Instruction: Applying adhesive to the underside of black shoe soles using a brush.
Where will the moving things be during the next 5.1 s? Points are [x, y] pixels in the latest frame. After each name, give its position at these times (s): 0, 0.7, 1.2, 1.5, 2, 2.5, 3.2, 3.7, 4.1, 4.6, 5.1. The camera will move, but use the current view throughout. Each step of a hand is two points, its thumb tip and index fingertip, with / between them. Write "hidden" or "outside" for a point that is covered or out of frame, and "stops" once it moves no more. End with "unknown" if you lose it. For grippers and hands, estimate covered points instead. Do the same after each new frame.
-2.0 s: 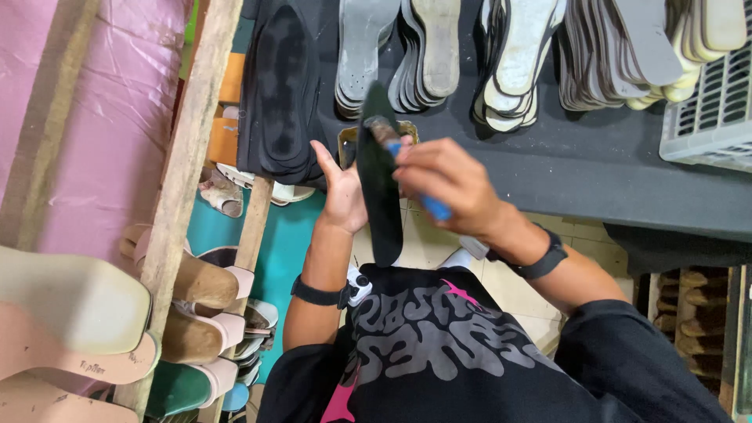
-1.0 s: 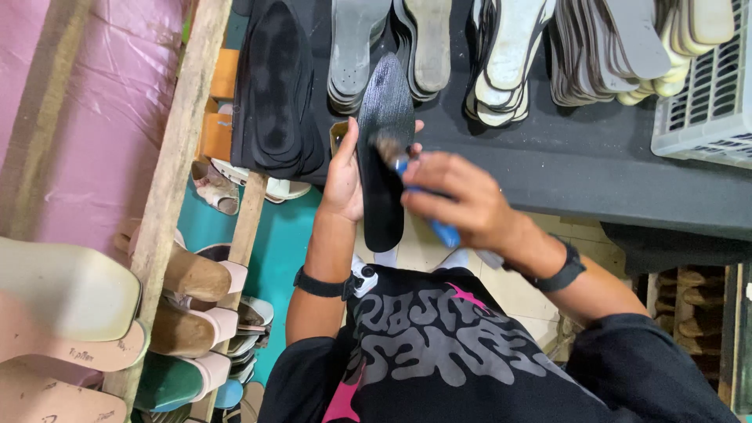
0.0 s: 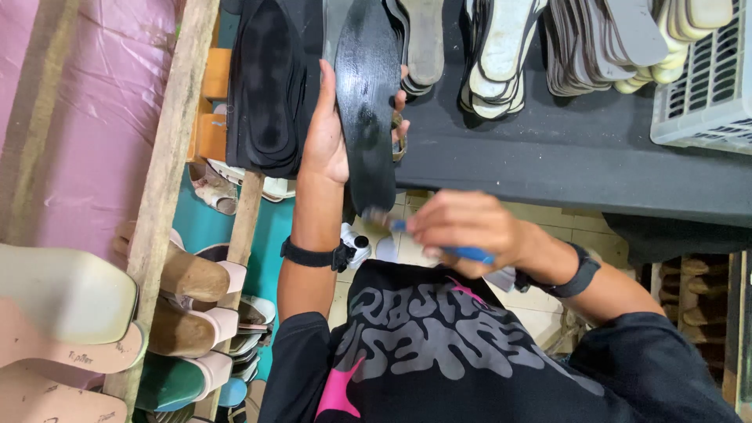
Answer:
black shoe sole: [369, 108] [384, 115] [384, 116] [416, 139] [422, 144] [443, 145] [510, 132] [576, 137] [628, 142] [675, 184] [615, 191]
blue-handled glue brush: [428, 235] [452, 198] [438, 230] [522, 139] [495, 150] [525, 127] [582, 204] [707, 272] [738, 289] outside [689, 292]
left hand: [321, 63]/[390, 61] [340, 72]/[406, 72] [343, 80]/[406, 78] [382, 104]/[439, 106] [391, 106]/[445, 118] [415, 108]/[460, 115] [483, 93]/[533, 108] [556, 91]/[601, 101] [610, 102]/[655, 105] [665, 154]/[691, 162] [605, 161]/[633, 167]
right hand: [424, 258]/[419, 245] [440, 214]/[438, 205] [443, 250]/[434, 237] [508, 154]/[511, 147] [489, 167]/[490, 152] [516, 142]/[522, 127] [574, 221]/[584, 209] [688, 284]/[701, 278] [722, 295]/[738, 294] outside [683, 308]/[695, 299]

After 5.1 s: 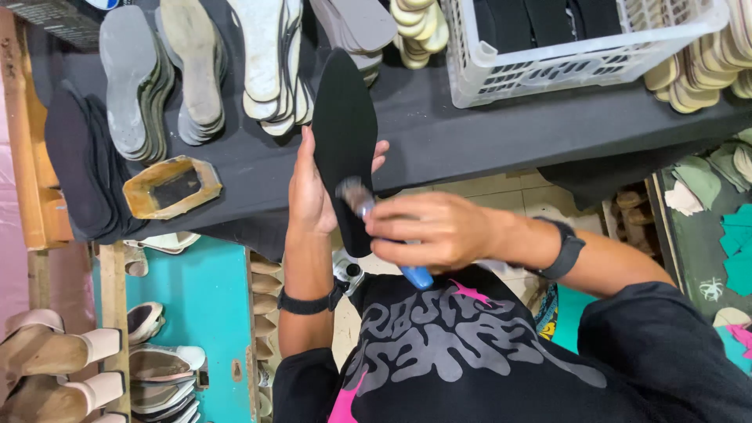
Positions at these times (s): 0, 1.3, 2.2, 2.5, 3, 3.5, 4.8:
black shoe sole: [345, 150] [352, 189] [319, 185] [256, 198] [137, 241] [75, 236] [502, 40]
blue-handled glue brush: [384, 233] [400, 147] [364, 234] [297, 251] [140, 172] [133, 177] [183, 148]
left hand: [303, 130]/[357, 121] [311, 168]/[356, 158] [275, 172]/[318, 155] [210, 193]/[259, 171] [97, 246]/[136, 218] [31, 241]/[73, 211] outside
right hand: [395, 249]/[382, 239] [393, 152]/[394, 144] [376, 250]/[364, 241] [301, 258]/[293, 253] [148, 181]/[142, 172] [162, 202]/[126, 197] [569, 35]/outside

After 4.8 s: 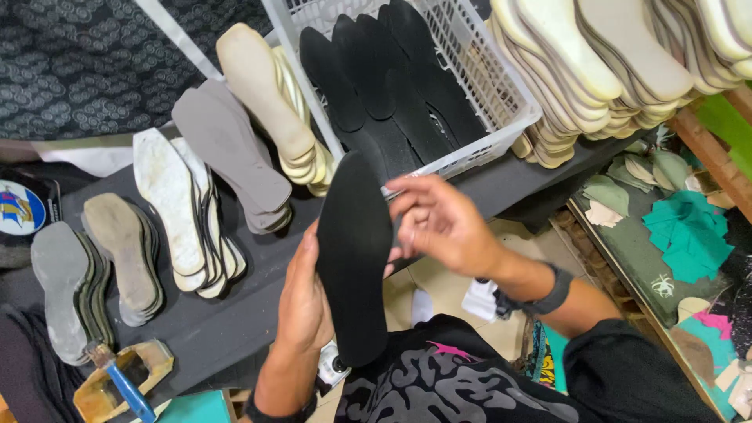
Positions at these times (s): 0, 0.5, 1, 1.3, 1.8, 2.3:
black shoe sole: [355, 256] [483, 16] outside [417, 31] [405, 57] [403, 65]
left hand: [308, 234]/[349, 207] outside outside outside outside/[379, 13] [375, 12]/[376, 26]

